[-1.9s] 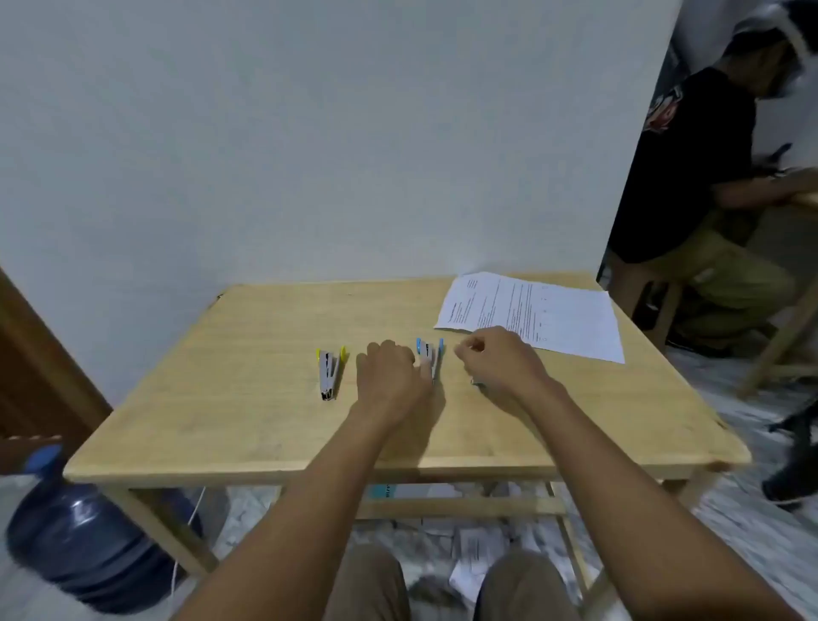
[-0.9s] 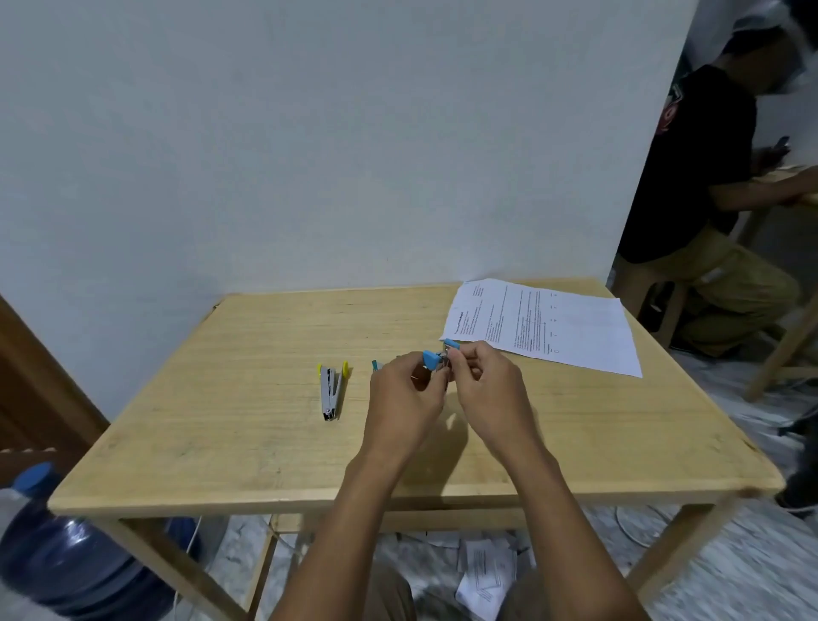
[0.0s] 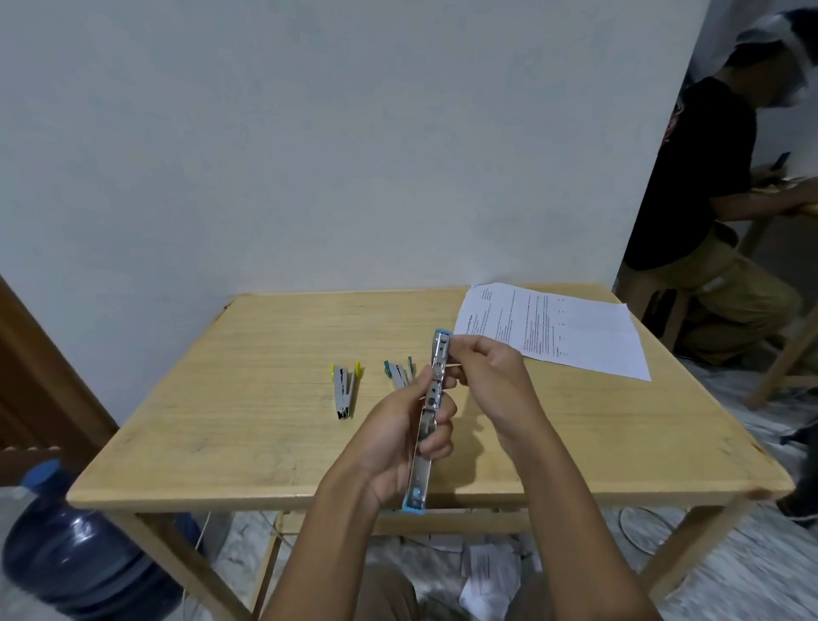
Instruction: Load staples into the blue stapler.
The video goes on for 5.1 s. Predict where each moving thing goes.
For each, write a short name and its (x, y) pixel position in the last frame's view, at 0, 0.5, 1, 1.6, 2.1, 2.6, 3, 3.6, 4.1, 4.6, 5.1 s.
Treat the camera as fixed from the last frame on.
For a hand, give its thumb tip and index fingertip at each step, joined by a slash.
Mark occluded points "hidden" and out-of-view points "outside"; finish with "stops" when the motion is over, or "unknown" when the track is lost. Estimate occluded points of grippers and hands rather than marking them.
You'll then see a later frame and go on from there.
blue stapler: (428, 420) (419, 421) (404, 417) (406, 417) (413, 425) (418, 421) (414, 420) (412, 424) (414, 396) (408, 390) (393, 400)
left hand: (435, 367)/(459, 383) (429, 369)/(444, 391) (406, 363)/(424, 377) (405, 363)/(422, 380) (418, 366)/(445, 367) (422, 367)/(444, 382) (421, 369)/(441, 383) (415, 374)/(437, 378) (421, 385)/(429, 379) (418, 380)/(424, 398) (402, 389)/(405, 422)
right hand: (449, 337)/(439, 347) (440, 357)/(429, 346) (419, 391)/(419, 391) (418, 396)/(408, 386) (415, 354)/(400, 346) (441, 352)/(420, 340) (450, 346)/(422, 345) (440, 364)/(410, 380) (448, 383)/(415, 369) (449, 384)/(422, 366) (472, 369)/(455, 356)

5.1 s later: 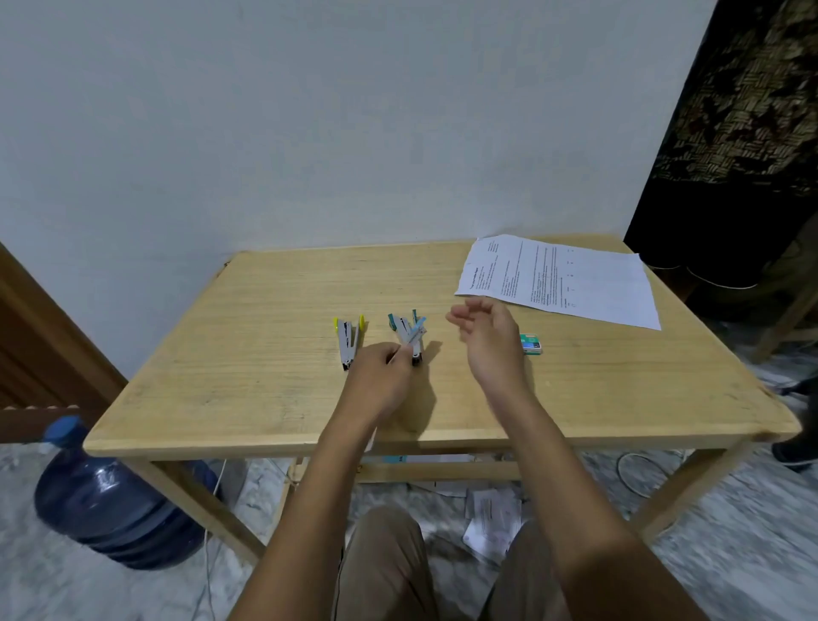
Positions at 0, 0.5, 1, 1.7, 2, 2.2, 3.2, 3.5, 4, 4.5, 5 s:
blue stapler: (399, 351) (424, 369) (418, 370) (391, 393) stops
left hand: (408, 340)/(411, 372) (427, 361)/(424, 377) (426, 359)/(419, 365) (523, 355)/(505, 338) (520, 357)/(506, 343) (525, 360)/(506, 347) (521, 365)/(507, 348) (521, 362)/(504, 345) (517, 362)/(505, 348) (516, 362)/(506, 349) (515, 362)/(504, 355)
right hand: (479, 319)/(461, 306) (468, 330)/(444, 325) (513, 346)/(512, 330) (549, 348)/(547, 344) (546, 344)/(539, 348) (531, 354)/(533, 339) (518, 352)/(516, 355) (514, 353)/(515, 356) (520, 348)/(520, 353) (516, 357)/(516, 359) (520, 344)/(520, 350)

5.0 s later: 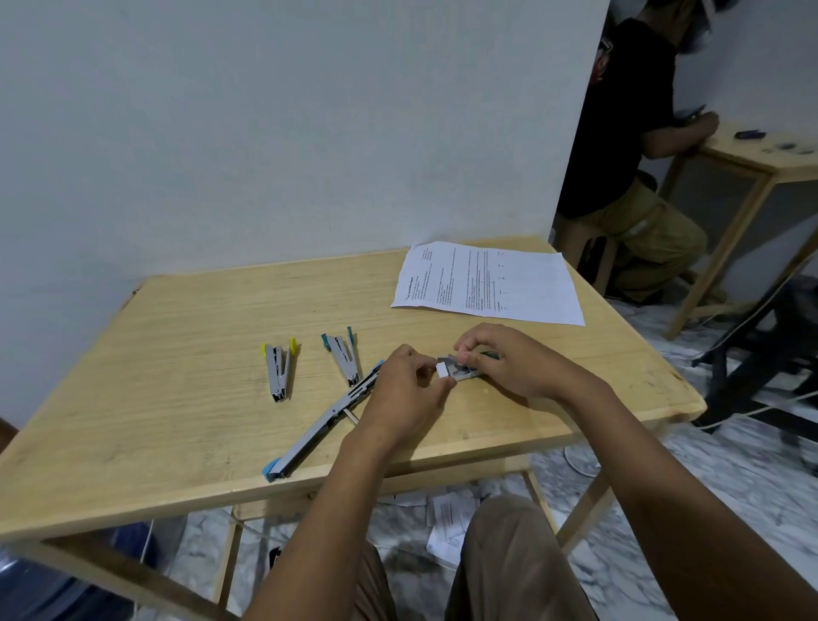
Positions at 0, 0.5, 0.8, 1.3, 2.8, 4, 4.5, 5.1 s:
blue stapler: (327, 420) (327, 420) (327, 420) (359, 388) (354, 430) (361, 437) stops
short strip of staples: (456, 357) (460, 336) (469, 327) (450, 339) (373, 376) (378, 387) (374, 395) hidden
left hand: (453, 372)/(443, 365) (454, 371)/(440, 351) (457, 371)/(441, 359) (372, 376)/(349, 374) (374, 398)/(394, 391) (378, 403)/(394, 404) (376, 412)/(393, 414) (376, 409)/(392, 418)
right hand: (456, 353)/(457, 360) (463, 337)/(461, 336) (471, 330)/(465, 322) (455, 344)/(450, 327) (378, 372)/(370, 362) (385, 390)/(377, 381) (392, 395)/(376, 389) (393, 384)/(384, 379)

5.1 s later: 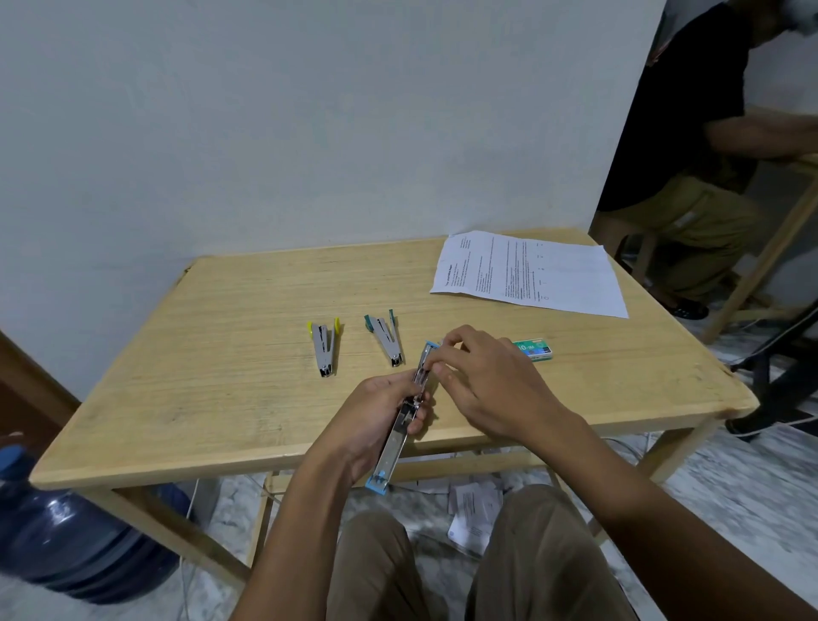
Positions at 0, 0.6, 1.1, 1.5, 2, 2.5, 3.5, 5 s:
blue stapler: (405, 415) (403, 414) (401, 410) (397, 405) (395, 402) (395, 398) (396, 402) (421, 338)
left hand: (420, 388)/(436, 397) (419, 379)/(440, 391) (413, 368)/(438, 382) (408, 367)/(425, 379) (407, 366)/(424, 371) (404, 365)/(420, 367) (405, 366)/(417, 369) (407, 336)/(429, 336)
right hand: (437, 364)/(428, 360) (418, 396)/(421, 386) (424, 368)/(424, 370) (418, 367)/(416, 364) (412, 372)/(409, 362) (415, 359)/(413, 356) (410, 350)/(410, 350) (435, 315)/(430, 297)

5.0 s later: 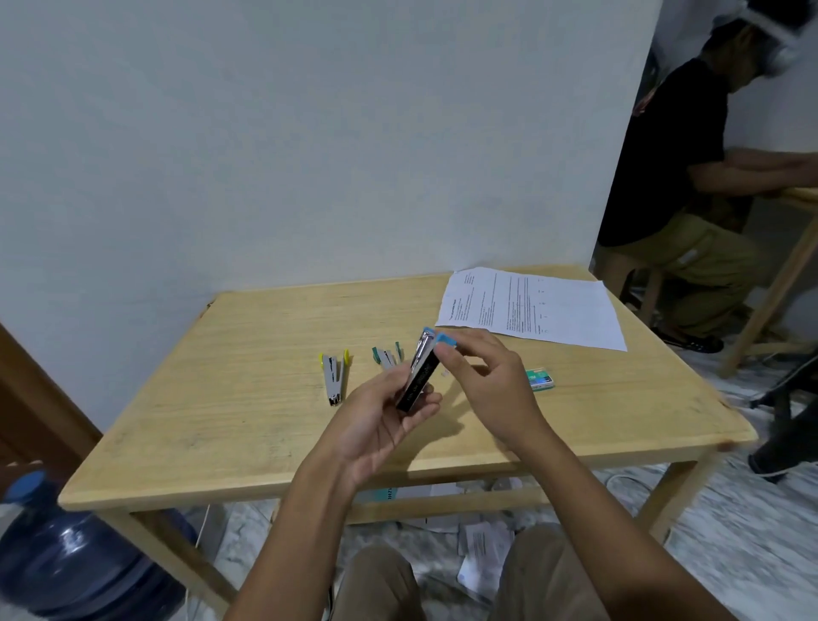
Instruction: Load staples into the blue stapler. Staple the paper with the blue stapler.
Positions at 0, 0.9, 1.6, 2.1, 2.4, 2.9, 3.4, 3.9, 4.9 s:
blue stapler: (423, 369) (488, 371) (589, 369) (602, 329) (587, 320) (545, 307) (547, 308) (543, 318) (482, 381)
printed white paper: (533, 307) (533, 307) (525, 310) (510, 291) (496, 259) (485, 296) (476, 274) (457, 241) (418, 260)
left hand: (410, 367)/(431, 367) (426, 332)/(437, 345) (478, 324)/(431, 320) (464, 293)/(453, 285) (448, 270)/(436, 260) (454, 278)/(446, 284) (446, 302)/(453, 313) (436, 294)/(450, 300) (450, 333)/(441, 325)
right hand: (434, 347)/(431, 330) (479, 320)/(468, 339) (569, 316)/(558, 337) (568, 305)/(575, 329) (558, 298)/(564, 326) (507, 277)/(508, 300) (511, 280)/(496, 289) (505, 295)/(506, 304) (476, 328)/(452, 348)

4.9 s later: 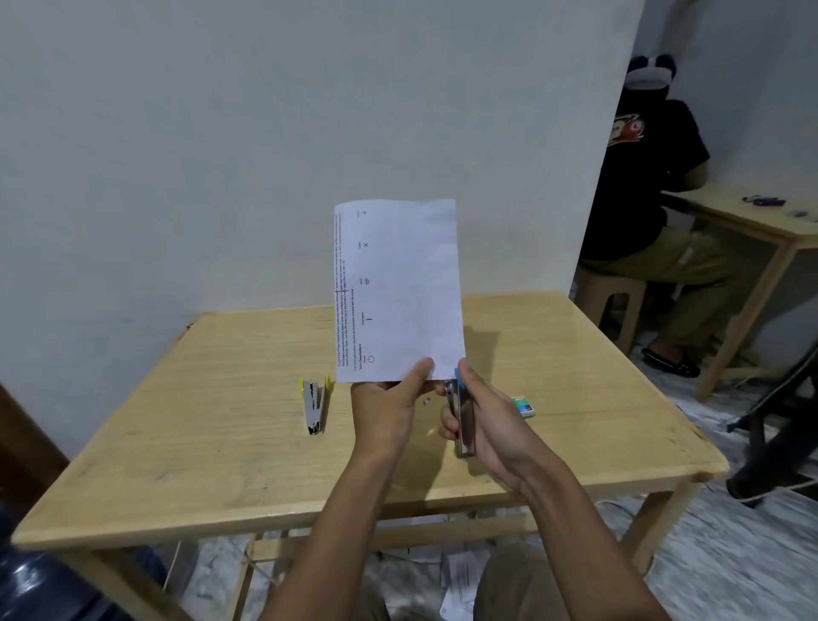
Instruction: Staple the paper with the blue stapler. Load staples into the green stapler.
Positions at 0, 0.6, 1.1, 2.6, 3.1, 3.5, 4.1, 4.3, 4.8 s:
blue stapler: (461, 412) (467, 412) (469, 416) (564, 337) (529, 354) (443, 338) (422, 319) stops
printed white paper: (399, 291) (402, 298) (403, 300) (500, 322) stops
left hand: (430, 363)/(421, 354) (432, 368)/(426, 359) (433, 369)/(423, 356) (471, 334)/(462, 329) (424, 338)/(399, 327) (382, 381)/(376, 393) (376, 374)/(375, 379) (376, 375)/(376, 377) (381, 375)/(374, 368)
right hand: (456, 359)/(432, 378) (452, 362)/(440, 371) (453, 360)/(439, 373) (538, 321)/(544, 335) (512, 341)/(508, 345) (434, 339)/(450, 350) (421, 325)/(432, 329) (436, 341)/(438, 336) (388, 348)/(404, 366)

